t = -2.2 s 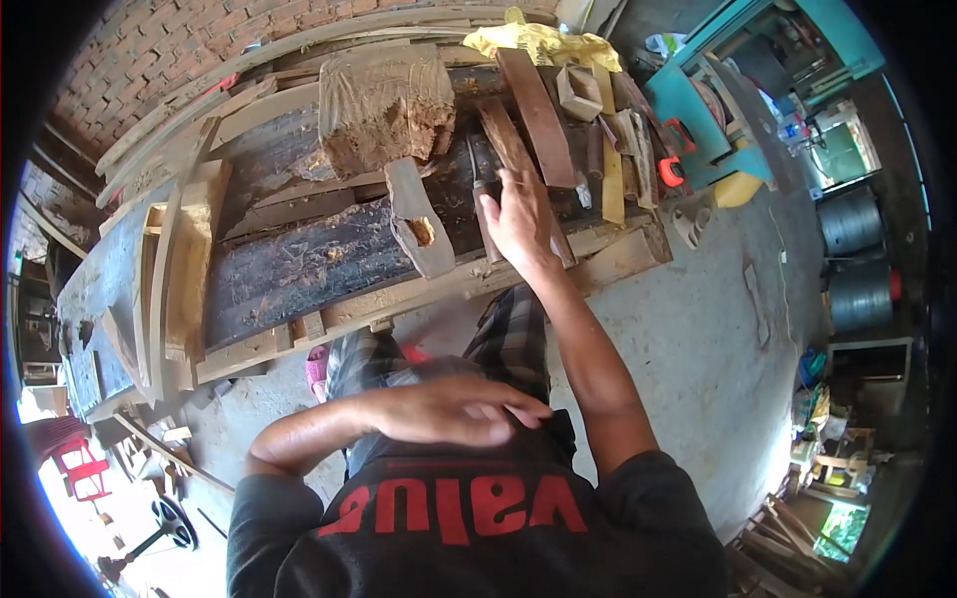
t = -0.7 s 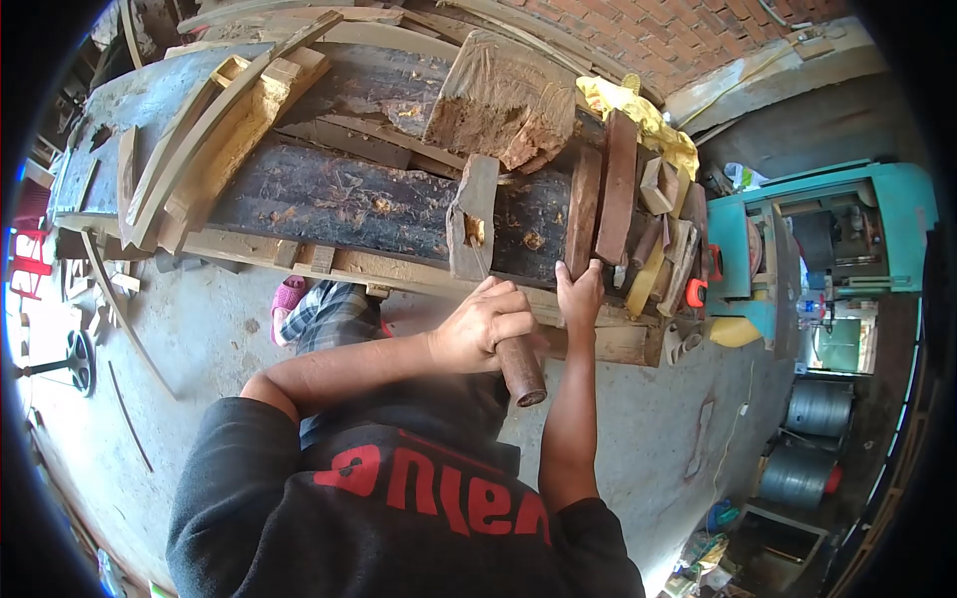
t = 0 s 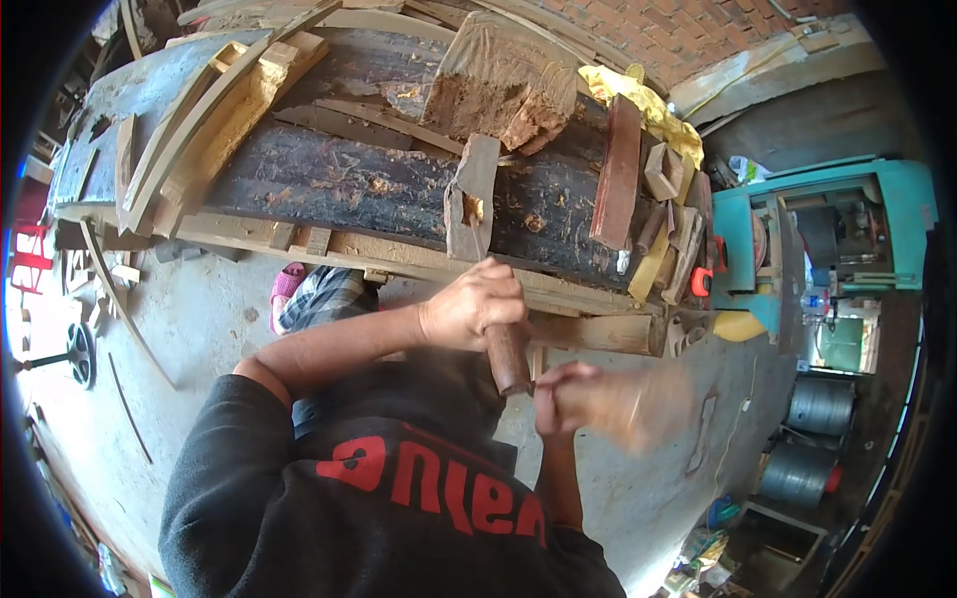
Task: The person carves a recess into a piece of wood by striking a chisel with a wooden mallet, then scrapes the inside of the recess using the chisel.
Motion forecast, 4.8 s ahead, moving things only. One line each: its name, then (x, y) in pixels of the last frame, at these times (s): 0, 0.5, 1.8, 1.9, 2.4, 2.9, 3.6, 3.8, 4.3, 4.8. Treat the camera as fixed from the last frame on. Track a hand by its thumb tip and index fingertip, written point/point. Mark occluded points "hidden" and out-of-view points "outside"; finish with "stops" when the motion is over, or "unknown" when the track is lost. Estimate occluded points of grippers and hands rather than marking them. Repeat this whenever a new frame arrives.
wooden-handled chisel: (498, 329) (513, 324) (502, 313) (503, 321) (506, 322) (486, 106) (489, 322) (490, 307) (469, 308) (507, 202)
wooden club mallet: (613, 404) (604, 436) (528, 399) (540, 409) (568, 479) (547, 377) (578, 397) (594, 502) (525, 380) (582, 414)
left hand: (519, 343)/(510, 322) (533, 337)/(523, 317) (526, 334)/(511, 314) (523, 333)/(507, 313) (523, 336)/(510, 317) (534, 120)/(501, 132) (506, 348)/(490, 317) (508, 339)/(492, 305) (491, 334)/(477, 304) (533, 231)/(502, 214)
right hand: (540, 377)/(591, 355) (542, 414)/(564, 402) (500, 410)/(522, 395) (501, 415)/(530, 408) (499, 422)/(541, 413) (507, 398)/(550, 378) (524, 408)/(566, 392) (512, 441)/(559, 424) (492, 404)/(530, 382) (520, 415)/(546, 408)

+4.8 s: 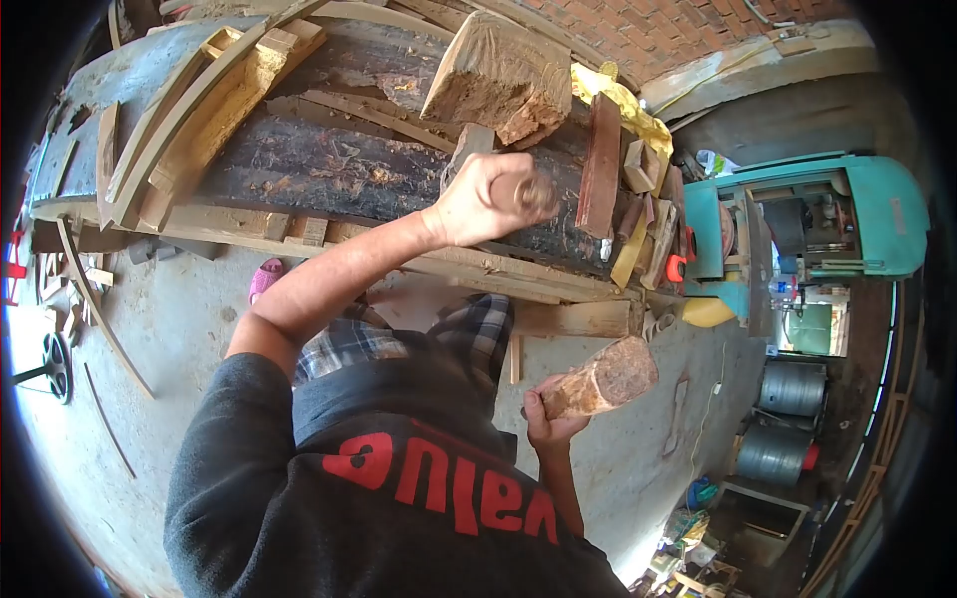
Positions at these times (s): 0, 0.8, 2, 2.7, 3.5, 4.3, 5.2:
wooden-handled chisel: (511, 193) (497, 278) (486, 280) (520, 133) (507, 97) (506, 96) (547, 131)
wooden club mallet: (589, 387) (554, 417) (604, 421) (655, 251) (683, 175) (626, 221) (647, 187)
left hand: (550, 218)/(522, 202) (526, 292)/(507, 264) (519, 295)/(499, 268) (564, 158)/(539, 153) (545, 119)/(527, 124) (535, 100)/(531, 105) (576, 156)/(573, 120)
right hand: (532, 392)/(554, 384) (505, 401)/(538, 380) (520, 402)/(551, 373) (615, 299)/(643, 264) (665, 174)/(679, 142) (613, 251)/(634, 227) (630, 220)/(665, 168)

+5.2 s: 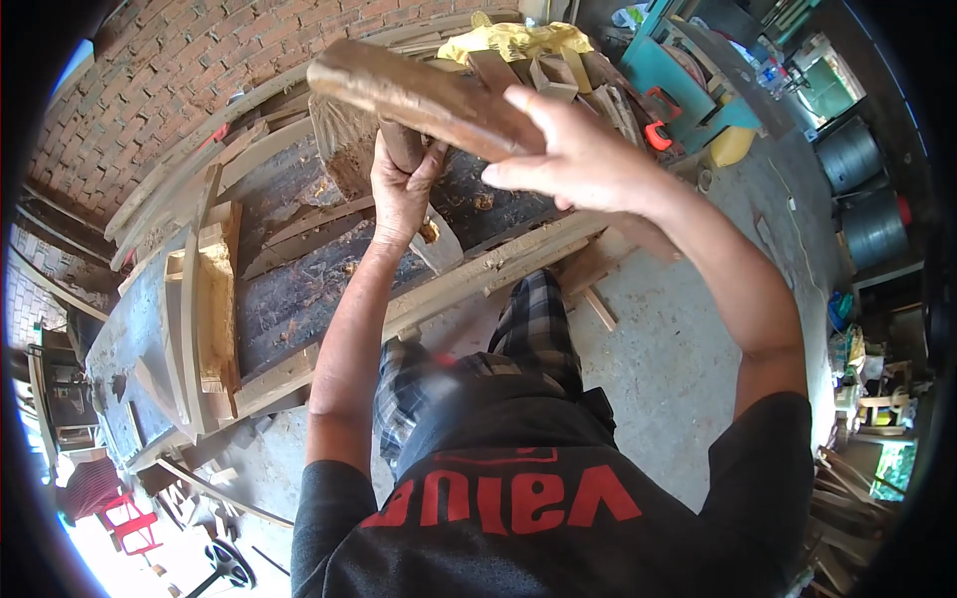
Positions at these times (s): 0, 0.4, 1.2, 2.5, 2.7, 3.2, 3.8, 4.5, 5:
wooden-handled chisel: (404, 152) (406, 142) (381, 176) (394, 198) (370, 212) (336, 196) (379, 187) (363, 182) (386, 182)
wooden club mallet: (486, 132) (492, 137) (516, 118) (500, 146) (510, 132) (496, 134) (466, 147) (505, 218) (515, 242)
left hand: (441, 148)/(416, 124) (442, 134)/(427, 124) (427, 163)/(412, 179) (435, 183)/(418, 196) (412, 187)/(395, 198) (362, 168)/(355, 181) (411, 167)/(402, 183) (399, 158)/(386, 176) (421, 161)/(410, 175)
right hand: (483, 177)/(497, 95) (485, 179)/(510, 111) (486, 147)/(514, 93) (502, 199)/(507, 154) (514, 182)/(526, 140) (502, 190)/(516, 139) (477, 196)/(486, 141) (498, 256)/(515, 219) (512, 274)/(533, 241)

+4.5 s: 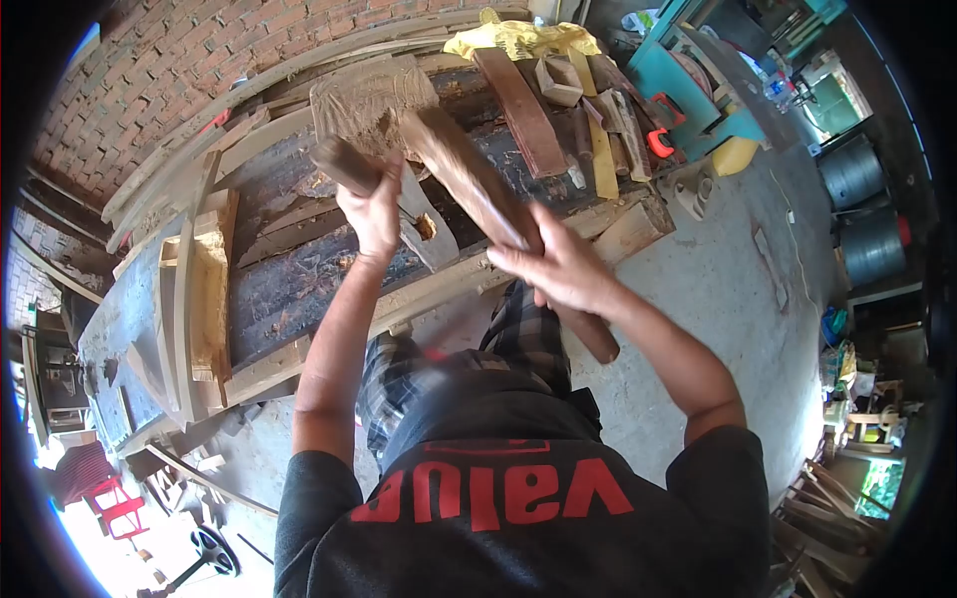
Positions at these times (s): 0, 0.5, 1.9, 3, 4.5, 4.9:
wooden-handled chisel: (360, 178) (383, 179) (382, 173) (477, 295) (422, 131) (415, 143)
wooden club mallet: (501, 221) (509, 245) (515, 157) (520, 135) (502, 108) (489, 133)
left hand: (398, 155)/(384, 172) (419, 160)/(407, 173) (418, 161)/(409, 168) (498, 279)/(481, 269) (460, 137)/(446, 131) (453, 146)/(439, 134)
right hand: (491, 260)/(511, 222) (505, 278)/(528, 245) (531, 256)/(534, 139) (502, 179)/(516, 142) (480, 136)/(511, 74) (481, 166)/(518, 114)

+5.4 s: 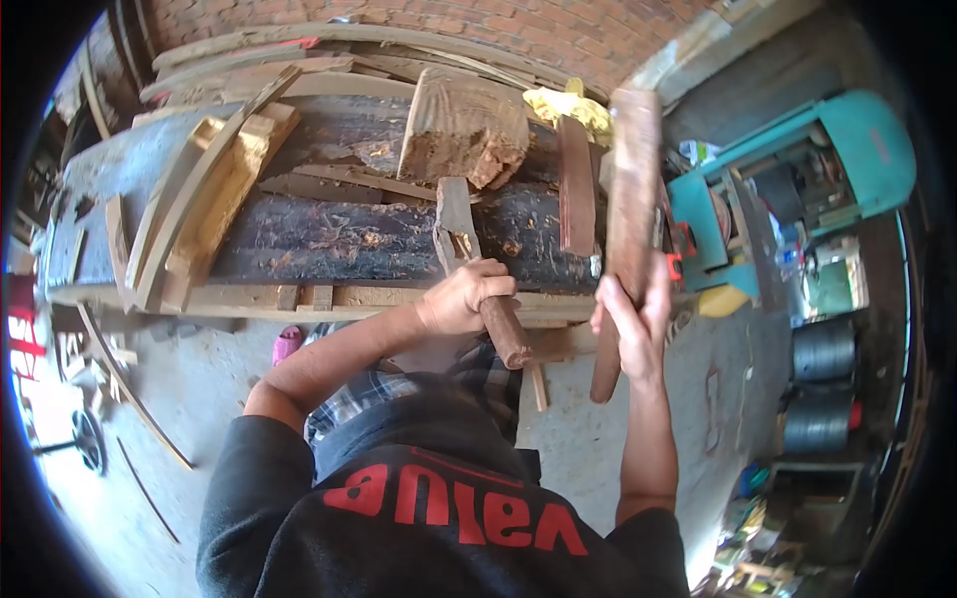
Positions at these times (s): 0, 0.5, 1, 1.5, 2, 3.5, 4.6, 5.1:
wooden-handled chisel: (492, 306) (499, 203) (490, 164) (505, 181) (504, 208) (488, 162) (529, 248) (466, 149)
wooden club mallet: (628, 239) (604, 257) (669, 206) (703, 188) (584, 257) (605, 243) (710, 245) (607, 297)
left hand: (512, 313)/(506, 299) (525, 223)/(523, 202) (522, 190)/(513, 178) (532, 204)/(528, 182) (526, 235)/(522, 214) (522, 198)/(514, 183) (535, 262)/(528, 248) (502, 152)/(483, 167)
right hand: (610, 280)/(627, 251) (608, 304)/(624, 274) (642, 255)/(657, 233) (648, 237)/(668, 206) (576, 294)/(592, 275) (590, 274)/(593, 256) (648, 300)/(665, 270) (597, 319)/(596, 318)

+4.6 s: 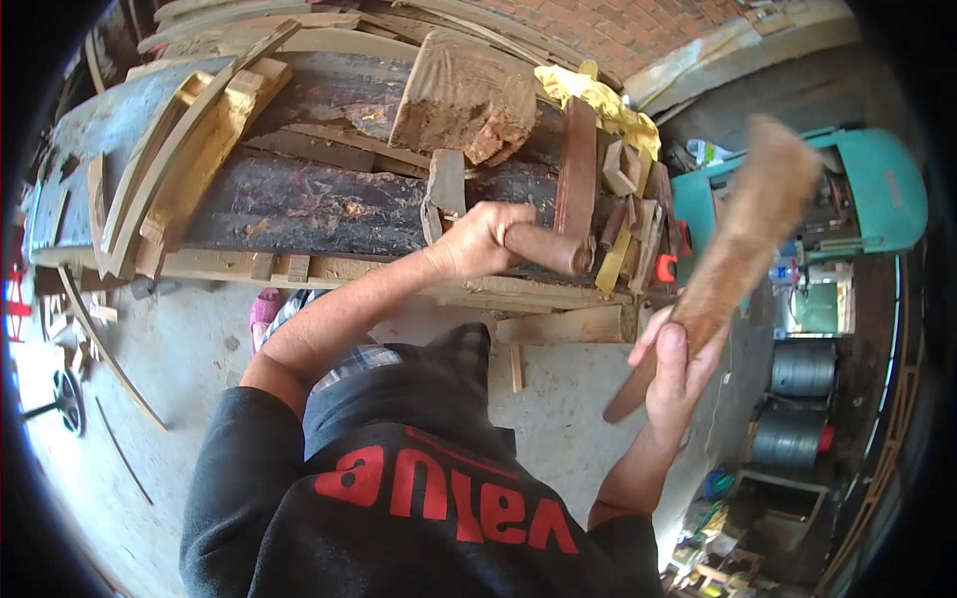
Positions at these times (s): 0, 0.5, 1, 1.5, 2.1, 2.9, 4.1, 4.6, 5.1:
wooden-handled chisel: (520, 239) (463, 123) (479, 148) (482, 153) (437, 161) (497, 180) (483, 200) (471, 186) (481, 200)
wooden club mallet: (721, 272) (595, 303) (617, 275) (596, 205) (547, 227) (723, 258) (569, 243) (553, 358) (536, 359)
left hand: (526, 255)/(520, 239) (503, 131)/(480, 145) (515, 159)/(496, 150) (519, 168)/(505, 123) (480, 179)/(468, 174) (528, 195)/(509, 190) (518, 215)/(512, 211) (505, 213)/(481, 207) (502, 228)/(488, 190)
right hand: (645, 322)/(667, 288) (585, 327)/(584, 323) (613, 308)/(616, 291) (595, 241)/(624, 214) (538, 259)/(558, 241) (716, 288)/(750, 224) (560, 293)/(592, 255) (531, 383)/(547, 372) (516, 374)/(528, 370)

